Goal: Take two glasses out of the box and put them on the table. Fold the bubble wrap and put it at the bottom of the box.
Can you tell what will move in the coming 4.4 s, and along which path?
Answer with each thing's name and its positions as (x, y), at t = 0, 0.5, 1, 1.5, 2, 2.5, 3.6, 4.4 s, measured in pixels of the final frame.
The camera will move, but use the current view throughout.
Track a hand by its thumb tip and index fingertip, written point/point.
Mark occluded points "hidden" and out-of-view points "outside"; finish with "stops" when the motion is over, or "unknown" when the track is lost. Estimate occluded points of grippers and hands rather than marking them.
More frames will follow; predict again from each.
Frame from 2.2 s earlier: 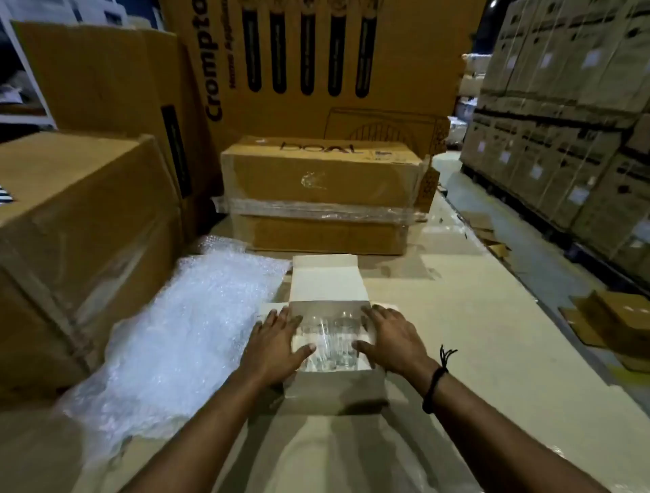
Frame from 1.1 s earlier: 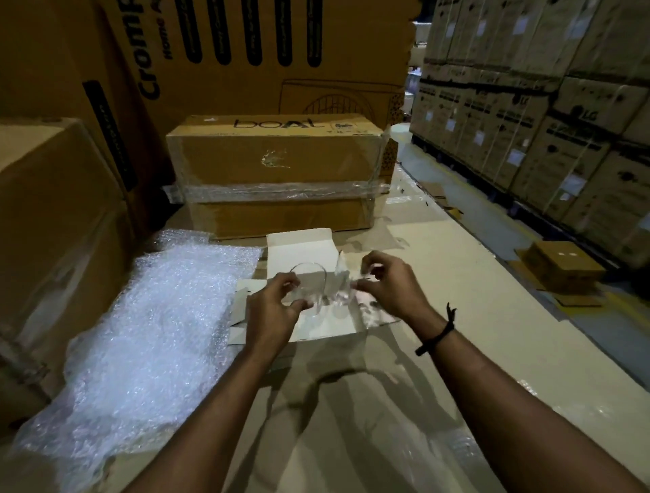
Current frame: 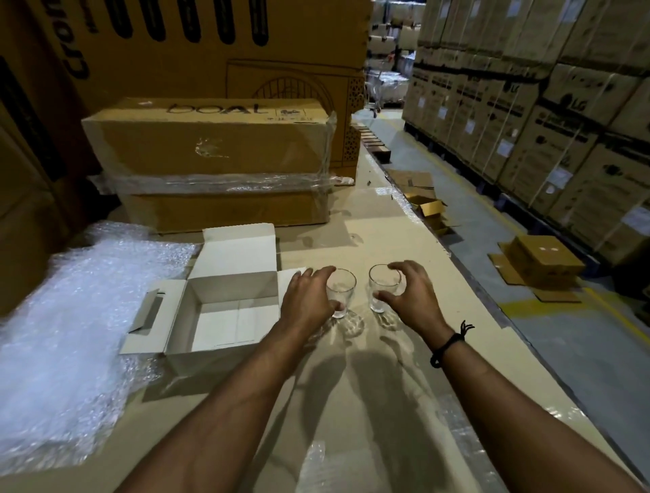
large bubble wrap sheet: hidden hidden hidden (27, 368) (30, 368) (111, 374) (251, 460) (294, 456)
left hand: (343, 304)/(332, 266) (206, 336)/(191, 329) (100, 358)/(93, 346) (54, 335)/(58, 338) outside/(5, 392) outside/(52, 337) (162, 464)/(42, 476) outside/(230, 442)
right hand: (376, 297)/(388, 273) (253, 340)/(260, 312) (209, 382)/(211, 365) (172, 386)/(183, 397) (105, 303)/(89, 307) (221, 319)/(205, 326) (318, 416)/(326, 371) (230, 410)/(246, 368)

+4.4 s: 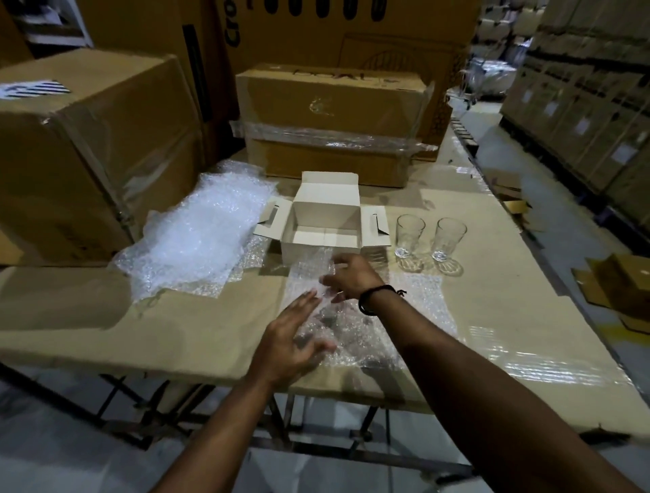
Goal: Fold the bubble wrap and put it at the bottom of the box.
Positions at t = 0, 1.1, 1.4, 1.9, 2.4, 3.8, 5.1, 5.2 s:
large bubble wrap sheet: (361, 317) (369, 317) (368, 317) (336, 313) (337, 310) (317, 219) (320, 240) (321, 240)
left hand: (330, 333)/(321, 292) (328, 314)/(326, 288) (321, 315)/(323, 290) (305, 301)/(311, 289) (309, 303)/(312, 289) (285, 202)/(279, 192) (310, 245)/(307, 236) (311, 243)/(308, 233)
right hand: (320, 280)/(330, 263) (426, 315)/(454, 318) (427, 301)/(433, 298) (316, 308)/(328, 289) (300, 341)/(329, 302) (354, 212)/(353, 201) (319, 243)/(324, 226) (321, 239)/(325, 226)

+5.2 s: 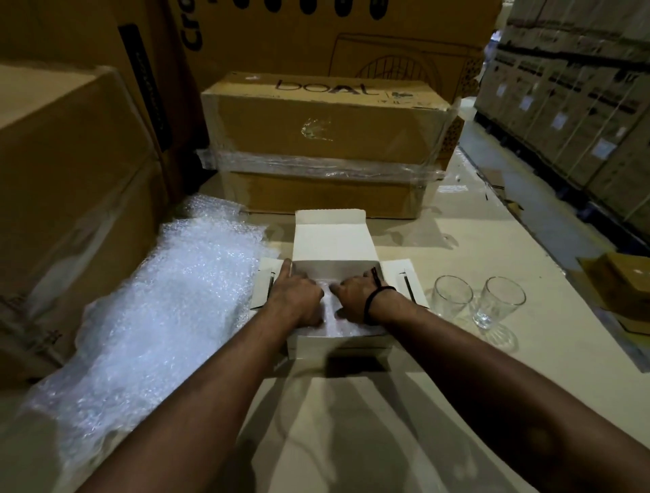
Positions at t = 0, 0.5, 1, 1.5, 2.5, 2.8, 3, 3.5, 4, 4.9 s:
bubble wrap sheet: hidden hidden hidden hidden hidden (174, 329) (168, 336) (144, 382) (286, 416) (365, 426)
left hand: (321, 319)/(314, 301) (328, 321)/(315, 297) (319, 329)/(303, 305) (310, 327)/(299, 311) (215, 341)/(195, 316) (186, 331)/(188, 337) (168, 328)/(173, 328) (152, 412)/(162, 406) (227, 468)/(261, 422) (381, 439)/(373, 395)
right hand: (334, 312)/(335, 290) (368, 331)/(375, 306) (335, 325)/(346, 288) (351, 332)/(358, 303) (314, 374)/(316, 346) (289, 409)/(302, 377) (286, 410)/(299, 372) (246, 339)/(236, 367) (342, 435)/(336, 416) (478, 422)/(469, 404)

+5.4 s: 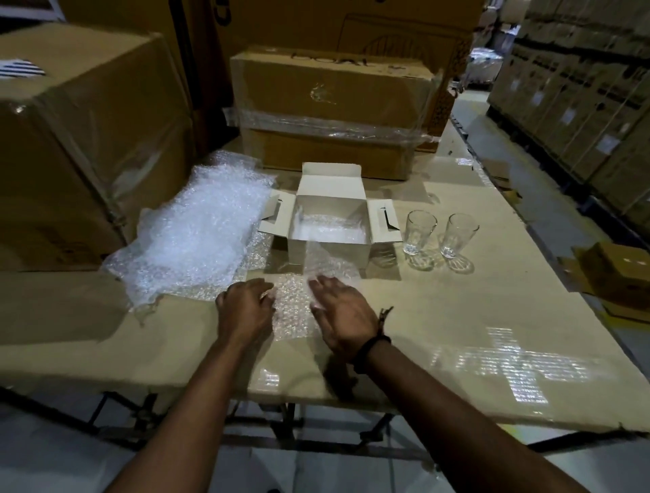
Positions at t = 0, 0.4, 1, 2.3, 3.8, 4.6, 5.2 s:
bubble wrap sheet: (303, 300) (305, 304) (290, 306) (330, 223) (330, 230) stops
left hand: (270, 295)/(273, 286) (252, 283)/(257, 275) (258, 300)/(269, 278) (287, 207)/(283, 186) (319, 236)/(318, 216) (310, 242)/(321, 247) (310, 240)/(325, 231)
right hand: (313, 303)/(310, 275) (265, 321)/(264, 297) (322, 292)/(338, 276) (371, 223)/(369, 197) (332, 236)/(338, 216) (349, 249)/(340, 237) (343, 248)/(331, 227)

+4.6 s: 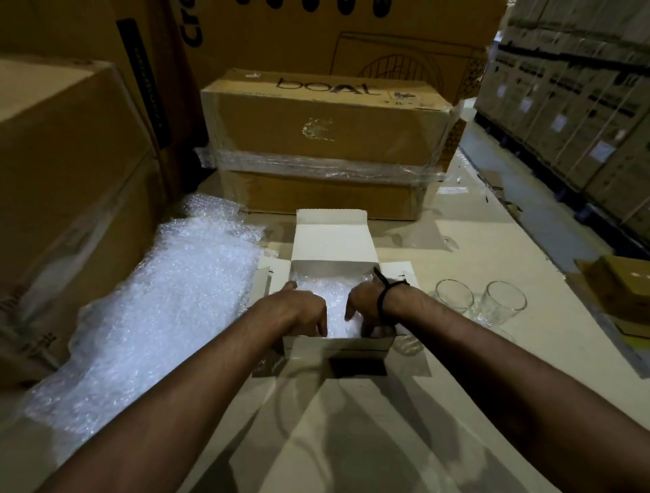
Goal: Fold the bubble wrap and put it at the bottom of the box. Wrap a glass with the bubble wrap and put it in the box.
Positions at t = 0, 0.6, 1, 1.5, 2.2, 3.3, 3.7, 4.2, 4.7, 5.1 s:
clear drinking glass: (453, 298) (453, 298) (453, 298) (453, 298) (453, 298) (400, 393) (291, 391) (283, 386) stops
clear drinking glass: (500, 304) (500, 304) (500, 304) (500, 304) (500, 304) (469, 374) (357, 390) (353, 390) stops
small bubble wrap sheet: hidden hidden hidden hidden hidden hidden hidden hidden (167, 355) (140, 398)
left hand: (311, 328)/(324, 330) (310, 322)/(328, 304) (315, 321)/(294, 329) (309, 348)/(299, 349) (406, 355)/(400, 335) (406, 414)/(391, 397) (288, 413)/(282, 404) (270, 407)/(253, 365) (181, 361)/(184, 350) (171, 389)/(178, 386)
right hand: (362, 336)/(348, 313) (352, 329)/(334, 299) (360, 325)/(388, 328) (350, 356)/(362, 338) (484, 335)/(490, 325) (469, 394)/(485, 384) (351, 408)/(360, 393) (352, 410)/(370, 372) (232, 462)/(247, 407) (232, 456)/(243, 428)

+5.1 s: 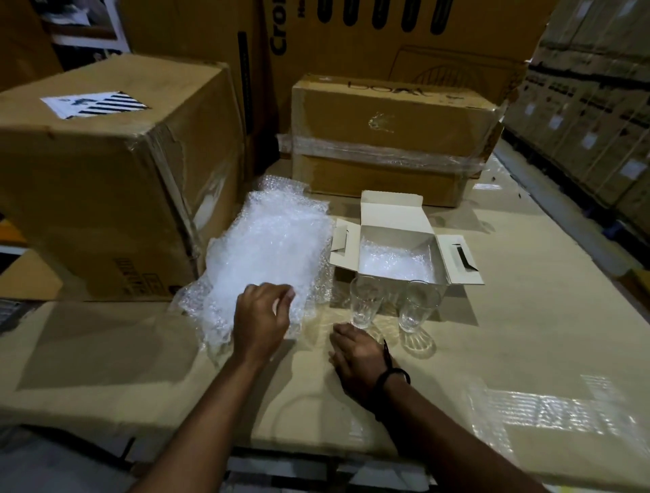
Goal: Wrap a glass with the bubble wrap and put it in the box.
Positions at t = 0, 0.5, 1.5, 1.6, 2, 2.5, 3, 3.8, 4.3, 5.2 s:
clear drinking glass: (365, 302) (365, 302) (365, 302) (365, 302) (365, 302) (365, 302) (365, 302) (354, 309) (353, 312) (353, 318)
small bubble wrap sheet: (266, 295) (316, 377) (359, 361) (357, 362) (349, 368) (349, 366) (355, 332) (366, 270) (357, 289) (353, 314)
left hand: (289, 290)/(289, 292) (316, 367)/(315, 363) (298, 347)/(311, 344) (292, 348)/(306, 341) (312, 365)/(317, 366) (326, 357)/(325, 341) (319, 345)/(328, 328) (361, 334)/(352, 315) stops
right hand: (328, 346)/(328, 336) (330, 336)/(329, 336) (414, 354)/(405, 344) (415, 361)/(402, 355) (383, 378)/(377, 356) (379, 377)/(366, 339) (390, 343)/(367, 324) (379, 287)/(387, 276) (374, 301)/(359, 302) (375, 312)/(349, 297)

